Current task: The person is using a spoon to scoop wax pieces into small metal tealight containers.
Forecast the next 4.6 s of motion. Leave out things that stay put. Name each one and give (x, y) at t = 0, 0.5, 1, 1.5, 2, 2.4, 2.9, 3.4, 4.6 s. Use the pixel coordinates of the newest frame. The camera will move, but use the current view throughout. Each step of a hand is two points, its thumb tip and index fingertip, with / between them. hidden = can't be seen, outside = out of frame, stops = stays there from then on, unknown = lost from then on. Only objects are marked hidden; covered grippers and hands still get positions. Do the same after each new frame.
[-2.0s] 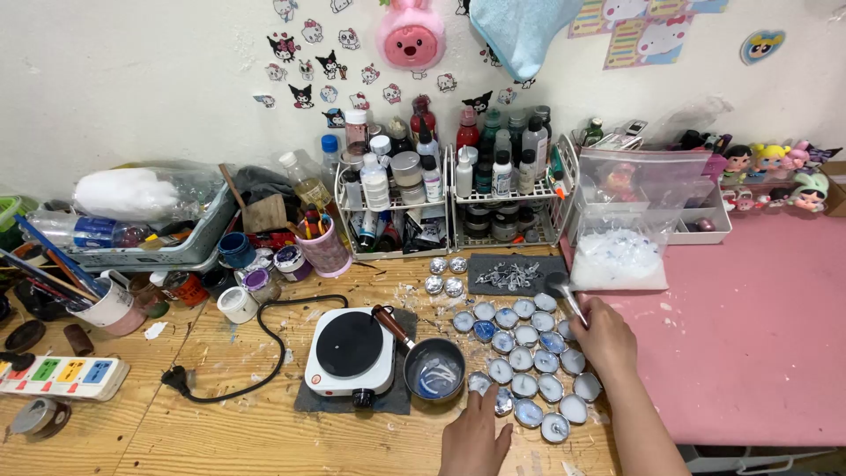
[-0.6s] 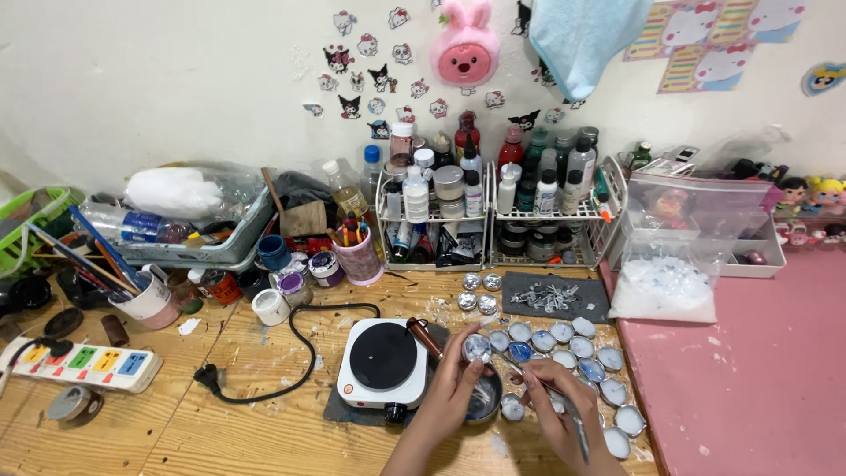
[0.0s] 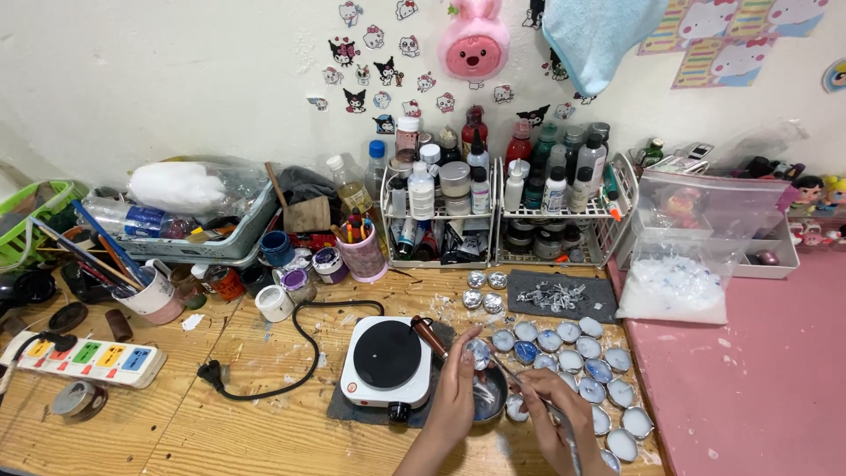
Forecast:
metal spoon: (547, 407) (540, 415) (562, 399) (571, 397) (602, 386) (612, 378) (619, 379) (628, 370) (570, 393)
foil tealight cup with bluish wax: (477, 353) (486, 359) (483, 353) (477, 356) (474, 342) (477, 321) stops
foil tealight cup with white wax: (516, 409) (516, 409) (516, 409) (516, 409) (516, 409) (516, 409) (516, 409) (524, 410) (500, 358)
left hand: (465, 351)/(478, 331) (480, 357)/(497, 344) (482, 354)/(492, 333) (479, 356)/(482, 336) (473, 328)/(472, 328) (469, 309)/(466, 308) (465, 303)/(465, 301) (532, 438)/(511, 383) (509, 373)/(502, 335)
right hand: (526, 389)/(523, 388) (516, 390)/(517, 384) (525, 387)/(520, 374) (541, 385)/(535, 377) (567, 366)/(559, 360) (577, 356)/(571, 351) (584, 357)/(577, 351) (599, 352)/(592, 348) (544, 379)/(538, 372)

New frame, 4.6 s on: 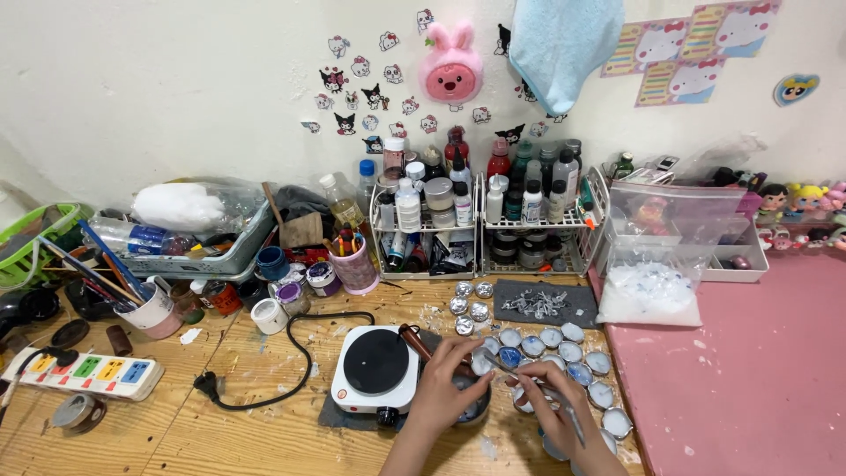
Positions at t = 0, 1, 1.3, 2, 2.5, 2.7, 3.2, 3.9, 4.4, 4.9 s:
metal spoon: (549, 394) (523, 405) (536, 401) (527, 405) (531, 403) (536, 400) (547, 391) (532, 407) (537, 396) (532, 402)
left hand: (490, 376)/(483, 340) (462, 353)/(483, 343) (458, 354)/(484, 351) (471, 356)/(481, 351) (464, 353)/(483, 353) (463, 352)/(480, 351) (467, 354)/(486, 360) (453, 352)/(478, 357) (455, 350)/(476, 366) (458, 351)/(484, 351)
right hand: (524, 381)/(518, 375) (506, 390)/(506, 382) (510, 384)/(505, 384) (510, 386)/(510, 382) (509, 387)/(508, 383) (512, 385)/(506, 379) (524, 380)/(516, 379) (507, 388)/(507, 387) stops

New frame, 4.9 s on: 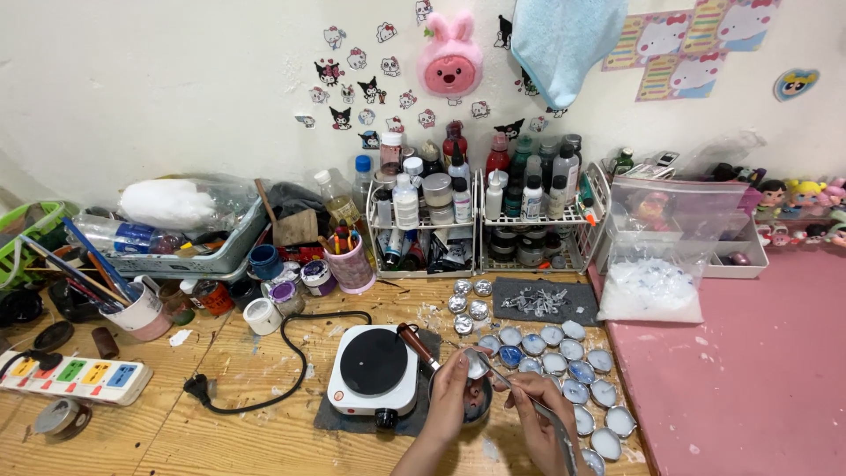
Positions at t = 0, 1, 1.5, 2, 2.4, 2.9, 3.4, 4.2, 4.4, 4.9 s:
metal spoon: (537, 409) (537, 409) (536, 412) (529, 416) (538, 400) (533, 411) (547, 391) (529, 411) (530, 411) (520, 423)
left hand: (461, 355)/(487, 356) (458, 362)/(479, 376) (462, 362)/(480, 364) (461, 367)/(484, 376) (457, 369)/(467, 359) (464, 359)/(483, 366) (473, 368)/(483, 369) (471, 360)/(488, 365) (469, 361)/(484, 371) (468, 360)/(481, 363)
right hand: (517, 392)/(514, 388) (516, 393)/(513, 394) (516, 396)/(510, 396) (512, 400)/(509, 401) (520, 387)/(512, 392) (512, 395)/(512, 394) (533, 380)/(526, 381) (511, 396)/(510, 385) (514, 400)/(510, 388) (501, 403)/(497, 392)

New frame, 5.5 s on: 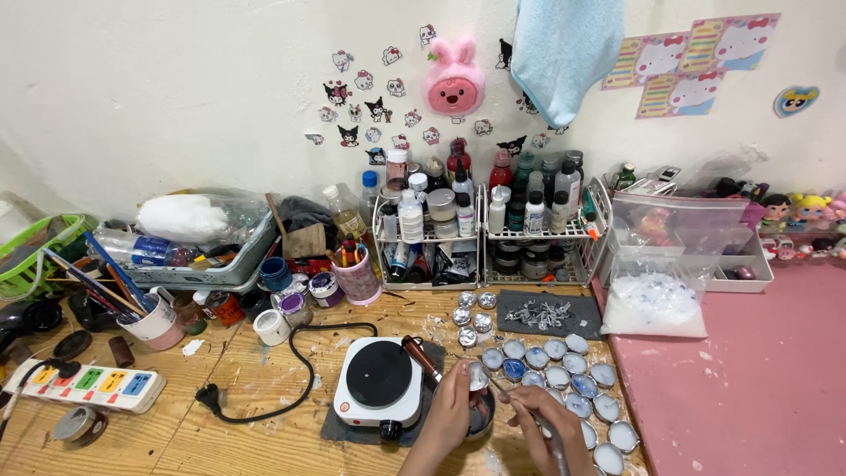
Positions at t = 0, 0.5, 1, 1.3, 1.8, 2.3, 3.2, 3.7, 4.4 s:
metal spoon: (537, 419) (538, 412) (542, 401) (538, 414) (522, 428) (548, 397) (555, 393) (552, 397) (537, 411)
foil tealight cup with white wax: (476, 377) (475, 379) (472, 378) (475, 377) (479, 380) (481, 390) (485, 400) (481, 391) (491, 379)
left hand: (464, 364)/(485, 374) (462, 367)/(487, 374) (455, 364)/(483, 369) (461, 365)/(485, 372) (470, 370)/(483, 370) (470, 373)/(490, 381) (478, 382)/(496, 398) (472, 370)/(492, 391) (484, 381)/(501, 372)
right hand: (518, 403)/(511, 399) (521, 396)/(513, 397) (527, 392)/(519, 393) (522, 400)/(515, 399) (503, 409)/(501, 397) (527, 387)/(521, 397) (539, 386)/(529, 397) (536, 388)/(528, 395) (504, 396)/(530, 395)

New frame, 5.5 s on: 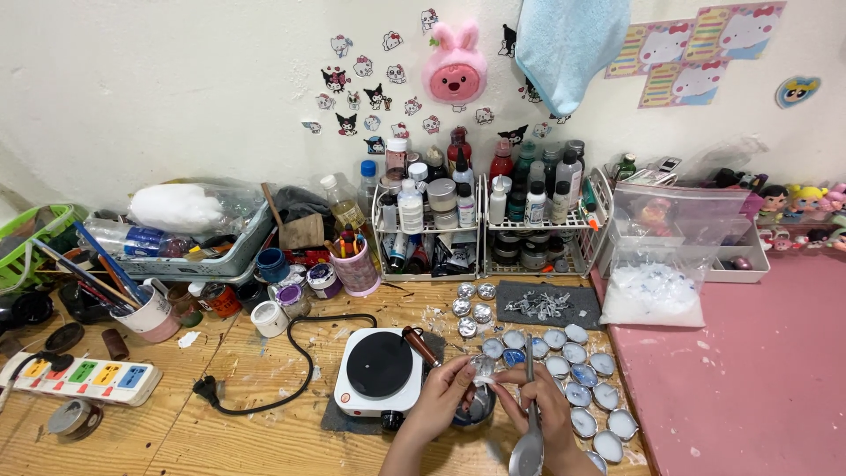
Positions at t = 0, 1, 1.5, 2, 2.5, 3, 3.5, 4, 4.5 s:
metal spoon: (531, 407) (520, 397) (545, 393) (544, 394) (543, 390) (550, 390) (574, 391) (559, 405) (537, 417)
foil tealight cup with white wax: (482, 370) (461, 358) (493, 378) (495, 379) (494, 372) (495, 373) (488, 373) stops
left hand: (473, 367)/(484, 372) (457, 360)/(460, 354) (489, 378)/(499, 367) (488, 374)/(496, 372) (487, 373)/(493, 367) (484, 366)/(492, 362) (477, 366)/(484, 366) (474, 363)/(473, 371) (481, 369)/(484, 358)
right hand: (495, 389)/(526, 399) (489, 388)/(514, 392) (511, 375)/(537, 386) (513, 377)/(537, 390) (513, 377)/(535, 388) (517, 375)/(538, 385) (578, 358)/(549, 360) (531, 381)/(523, 389) (513, 387)/(509, 386)

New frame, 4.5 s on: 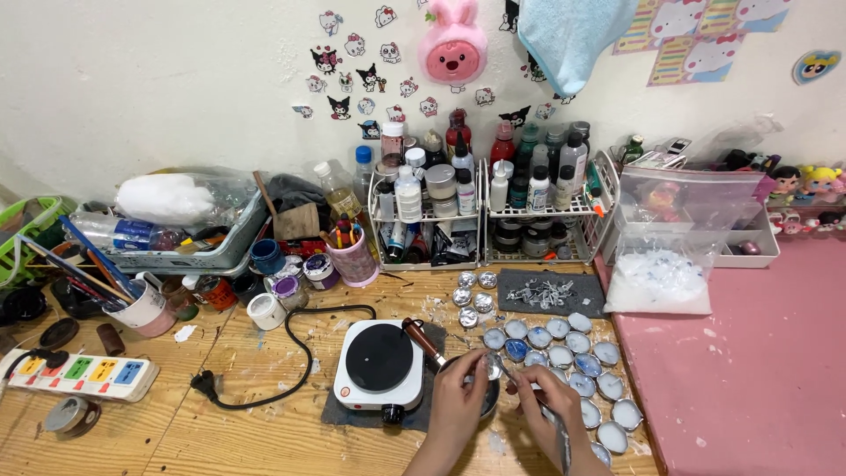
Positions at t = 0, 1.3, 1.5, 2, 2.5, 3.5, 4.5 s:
metal spoon: (543, 410) (557, 398) (560, 402) (553, 395) (539, 392) (541, 386) (517, 313)
foil tealight cup with white wax: (490, 366) (482, 366) (481, 367) (468, 363) (488, 371) (489, 368) (468, 364)
left hand: (485, 362)/(488, 350) (474, 353)/(486, 353) (484, 359)/(488, 350) (474, 363)/(478, 342) (475, 384)/(505, 359) (481, 385)/(490, 359) (477, 369)/(479, 351)
right hand: (518, 380)/(514, 378) (525, 382)/(513, 383) (520, 390)/(513, 384) (524, 380)/(514, 382) (505, 380)/(520, 379) (507, 372)/(522, 375) (517, 303)/(520, 302)

